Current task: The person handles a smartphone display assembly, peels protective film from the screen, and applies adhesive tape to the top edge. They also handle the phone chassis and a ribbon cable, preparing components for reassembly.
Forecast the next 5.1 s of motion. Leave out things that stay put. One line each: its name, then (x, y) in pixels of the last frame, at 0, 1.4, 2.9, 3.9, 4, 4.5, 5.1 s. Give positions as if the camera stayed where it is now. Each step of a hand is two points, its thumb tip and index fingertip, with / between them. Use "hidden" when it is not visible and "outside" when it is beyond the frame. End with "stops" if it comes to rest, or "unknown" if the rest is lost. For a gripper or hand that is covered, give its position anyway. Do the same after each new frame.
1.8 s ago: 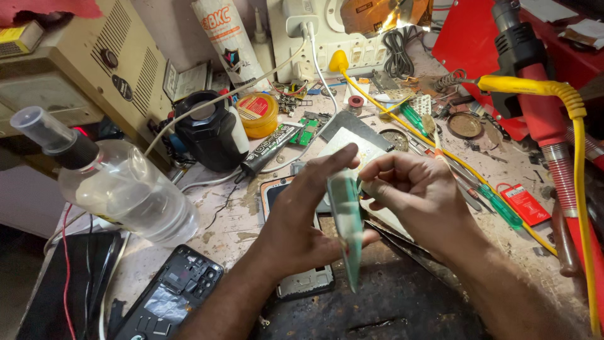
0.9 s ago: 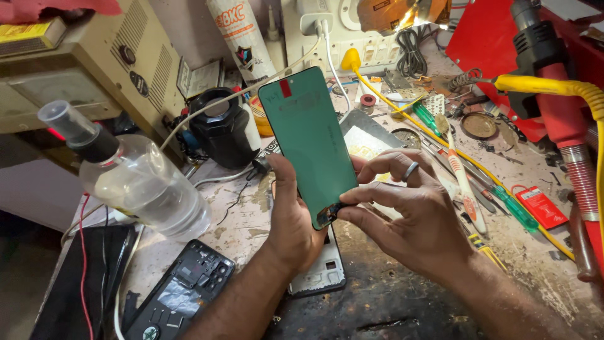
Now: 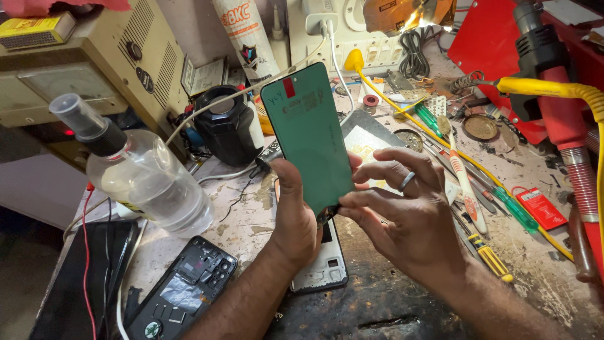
left hand: (271, 164)/(350, 162) (276, 175)/(351, 162) (269, 164)/(350, 162) (273, 169)/(347, 163) (272, 169)/(347, 163) (282, 171)/(348, 159) (277, 164)/(353, 166)
right hand: (348, 214)/(348, 203) (343, 218)/(345, 204) (341, 215)/(341, 205) (347, 218)/(341, 207) (344, 219)/(340, 207) (339, 220)/(339, 212) (335, 219)/(338, 212)

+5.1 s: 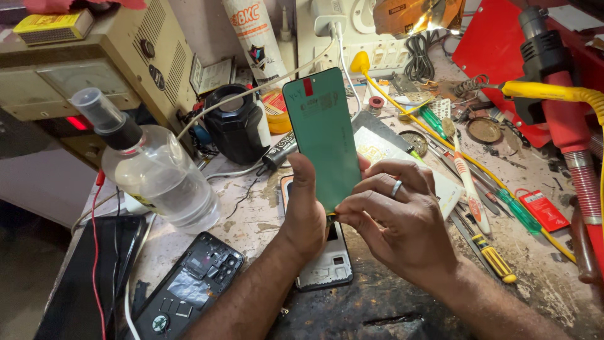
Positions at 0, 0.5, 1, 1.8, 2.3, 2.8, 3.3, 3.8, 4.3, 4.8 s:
phone display assembly with green film: (323, 140) (317, 136) (316, 135) (321, 136) (319, 136) (323, 137) (301, 131) (299, 141) (297, 142) (300, 128)
left hand: (287, 160)/(360, 164) (279, 159)/(356, 158) (285, 166)/(356, 158) (291, 175)/(359, 159) (288, 172)/(360, 160) (288, 167)/(361, 162) (257, 148)/(345, 142) (242, 137)/(328, 131) (244, 140)/(326, 132) (293, 179)/(340, 143)
right hand: (342, 216)/(345, 209) (343, 218)/(342, 210) (350, 214)/(346, 210) (340, 220)/(344, 209) (341, 222)/(343, 212) (344, 218)/(342, 211) (344, 224)/(341, 212) (346, 222)/(344, 211) (336, 272)/(340, 191) (397, 175)/(394, 184)

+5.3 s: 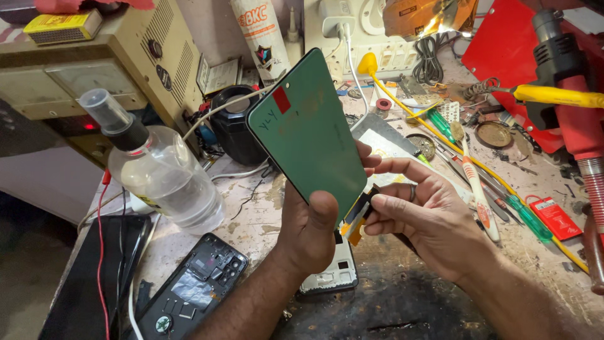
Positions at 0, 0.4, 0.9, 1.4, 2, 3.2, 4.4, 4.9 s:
phone display assembly with green film: (311, 138) (320, 143) (337, 151) (345, 157) (350, 160) (290, 138) (341, 166) (388, 189)
left hand: (319, 202)/(362, 153) (333, 212)/(366, 162) (350, 223)/(373, 165) (356, 230)/(374, 173) (360, 230)/(379, 175) (267, 168)/(334, 139) (298, 141)/(360, 152) (299, 137)/(385, 172)
right hand: (381, 197)/(370, 171) (376, 204)/(372, 172) (377, 206)/(376, 172) (379, 207)/(378, 172) (375, 208)/(380, 172) (360, 228)/(365, 190) (370, 210)/(367, 199) (452, 150)/(446, 123)

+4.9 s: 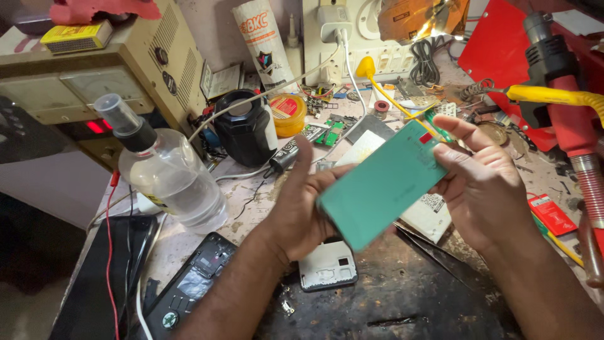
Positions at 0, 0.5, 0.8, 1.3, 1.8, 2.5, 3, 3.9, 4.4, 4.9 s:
phone display assembly with green film: (382, 185) (375, 143) (343, 171) (369, 218) (374, 220) (372, 217) stops
left hand: (295, 135)/(379, 169) (307, 145)/(331, 121) (319, 144)/(319, 129) (367, 184)/(376, 170) (379, 182)/(380, 173) (381, 176)/(383, 174) (379, 176)/(381, 171) stops
right hand: (442, 147)/(437, 120) (429, 162)/(432, 129) (387, 202)/(384, 183) (416, 174)/(410, 159) (404, 190)/(416, 163) (399, 199)/(427, 158) (400, 186)/(414, 160) (403, 185)/(404, 172) stops

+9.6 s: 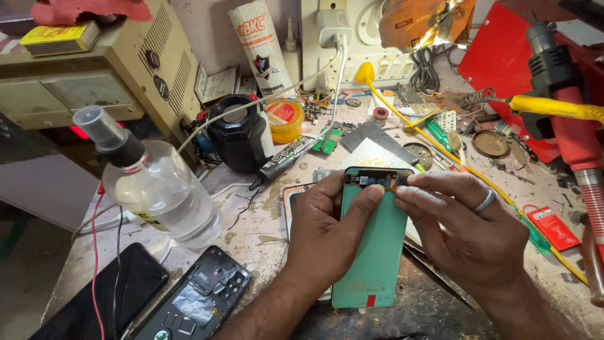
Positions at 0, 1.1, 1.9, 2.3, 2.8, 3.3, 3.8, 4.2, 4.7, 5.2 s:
left hand: (379, 191)/(382, 188) (380, 191)/(383, 186) (382, 192)/(385, 187) (384, 194)/(385, 188) (387, 195)/(388, 187) stops

